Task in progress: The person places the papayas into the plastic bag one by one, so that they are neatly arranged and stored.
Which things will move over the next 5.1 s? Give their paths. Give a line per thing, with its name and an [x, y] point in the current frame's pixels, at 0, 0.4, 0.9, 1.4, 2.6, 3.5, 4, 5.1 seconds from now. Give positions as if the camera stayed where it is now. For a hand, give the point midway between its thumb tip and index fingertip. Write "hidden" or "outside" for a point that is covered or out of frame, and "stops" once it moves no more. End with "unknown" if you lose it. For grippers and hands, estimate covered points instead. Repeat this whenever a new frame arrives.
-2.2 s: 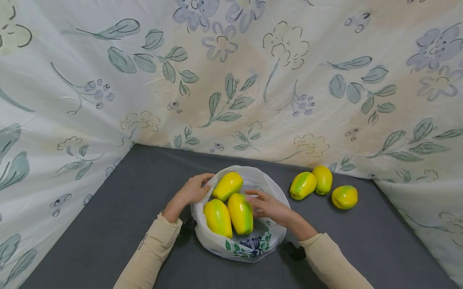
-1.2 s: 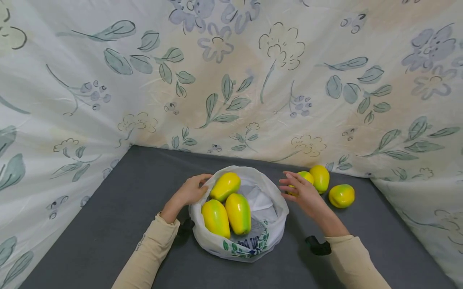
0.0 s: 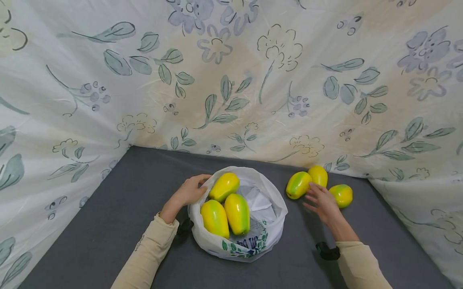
yellow-green papaya: [298, 185] [298, 185] [291, 180] [291, 179] [289, 169] [259, 178] [250, 184] [249, 186]
right hand: [314, 184] [312, 184] [307, 181] [303, 178] [297, 169] [268, 176] [257, 182] [256, 184]

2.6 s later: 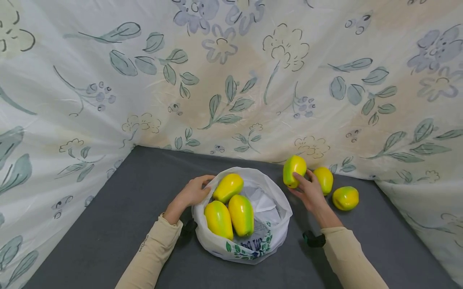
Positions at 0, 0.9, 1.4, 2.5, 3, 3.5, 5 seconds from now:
yellow-green papaya: [294, 171] [264, 179] [254, 185] [254, 188] stops
right hand: [303, 170] [272, 177] [262, 183] [261, 185] [260, 187] [269, 183] [353, 180]

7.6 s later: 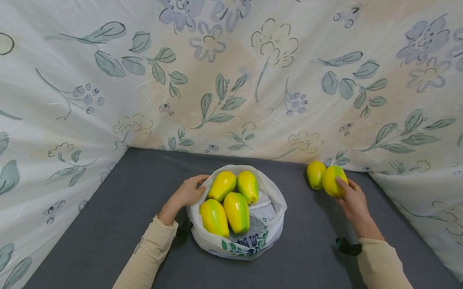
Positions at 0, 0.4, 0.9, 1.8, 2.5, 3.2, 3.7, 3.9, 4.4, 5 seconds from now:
yellow-green papaya: [335, 181] [316, 173] [281, 181] [265, 206] [267, 218] [260, 231] [255, 235] stops
right hand: [346, 178] [327, 170] [289, 176] [270, 198] [269, 210] [258, 218] [253, 220] [253, 219] [259, 219] [258, 215]

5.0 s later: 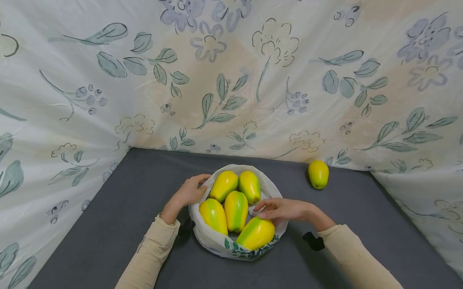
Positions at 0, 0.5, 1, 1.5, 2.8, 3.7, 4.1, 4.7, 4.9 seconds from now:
yellow-green papaya: [318, 174] [318, 174] [318, 174] [318, 174] [318, 173] [302, 175] [293, 179] [275, 190] [272, 193]
right hand: [260, 214] [277, 193] [298, 179] [324, 167] [328, 170] [313, 170] [304, 172] [283, 182] [280, 185]

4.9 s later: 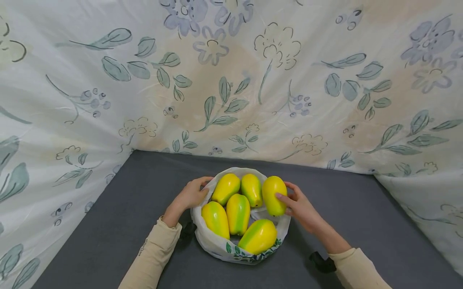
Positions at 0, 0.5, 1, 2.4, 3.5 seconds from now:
yellow-green papaya: [274, 196] [274, 203] [275, 207] stops
right hand: [282, 188] [281, 195] [281, 197] [281, 198] [298, 185]

